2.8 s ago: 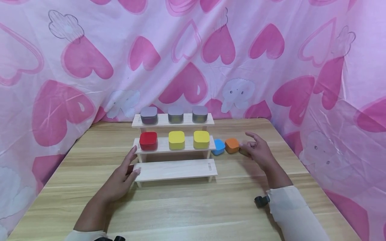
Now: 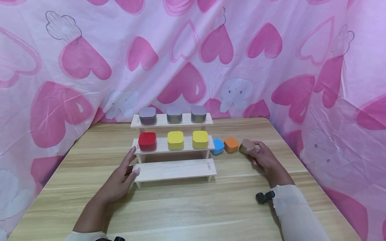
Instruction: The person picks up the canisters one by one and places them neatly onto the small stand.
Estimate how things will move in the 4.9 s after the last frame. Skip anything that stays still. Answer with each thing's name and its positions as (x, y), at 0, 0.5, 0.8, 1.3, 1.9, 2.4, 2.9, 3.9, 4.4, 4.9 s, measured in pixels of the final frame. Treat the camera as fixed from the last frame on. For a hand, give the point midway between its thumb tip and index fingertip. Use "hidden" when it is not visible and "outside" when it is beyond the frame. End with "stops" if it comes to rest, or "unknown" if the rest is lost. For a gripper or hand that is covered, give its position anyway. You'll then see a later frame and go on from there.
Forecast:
gold square tin canister: (247, 146) (250, 142) (250, 138) (246, 132) (230, 131) (211, 136) (187, 149) (155, 168) (149, 166) (147, 167)
right hand: (250, 146) (254, 141) (255, 137) (251, 133) (234, 132) (214, 138) (190, 150) (156, 171) (149, 168) (148, 169)

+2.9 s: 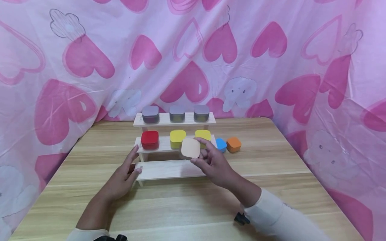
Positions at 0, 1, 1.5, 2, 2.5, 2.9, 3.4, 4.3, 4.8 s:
gold square tin canister: (190, 149) (157, 167) (151, 165) stops
right hand: (193, 149) (158, 170) (152, 167) (150, 168) (150, 168) (148, 169) (155, 167) (181, 169) (209, 151)

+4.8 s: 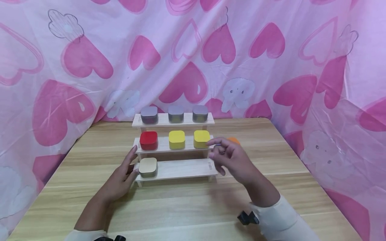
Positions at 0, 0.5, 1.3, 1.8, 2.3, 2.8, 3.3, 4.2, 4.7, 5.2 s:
right hand: (207, 151) (230, 133) (238, 134) (240, 137) (236, 142) (236, 144) (234, 144) (236, 144) (239, 145) (240, 141)

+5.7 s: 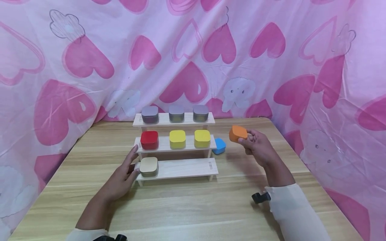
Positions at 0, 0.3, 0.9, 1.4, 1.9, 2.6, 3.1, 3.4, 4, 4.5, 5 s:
orange square tin canister: (238, 134) (236, 132) (220, 139) (206, 148) (192, 150) (181, 159) (178, 164) stops
right hand: (240, 135) (238, 132) (221, 140) (206, 150) (192, 152) (182, 162) (179, 167) (180, 167) (180, 167) (180, 167) (183, 169)

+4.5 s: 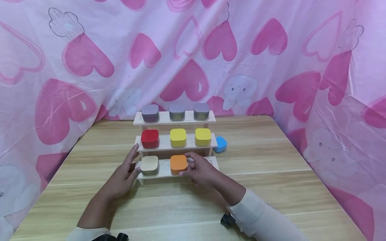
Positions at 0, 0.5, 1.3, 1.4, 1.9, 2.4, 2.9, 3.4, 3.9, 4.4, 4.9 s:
right hand: (181, 166) (184, 168) (203, 152) (206, 146) (226, 124) (230, 128) (226, 136) (225, 139) (222, 143) stops

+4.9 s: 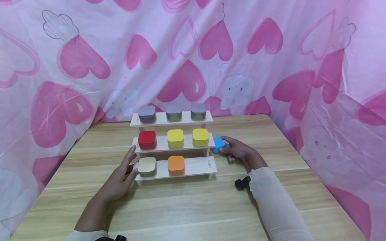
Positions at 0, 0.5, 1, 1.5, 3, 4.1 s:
blue square tin canister: (218, 144) (220, 144) (223, 142) (225, 145) (211, 159) (202, 163)
right hand: (219, 145) (222, 144) (225, 142) (227, 144) (214, 159) (204, 163)

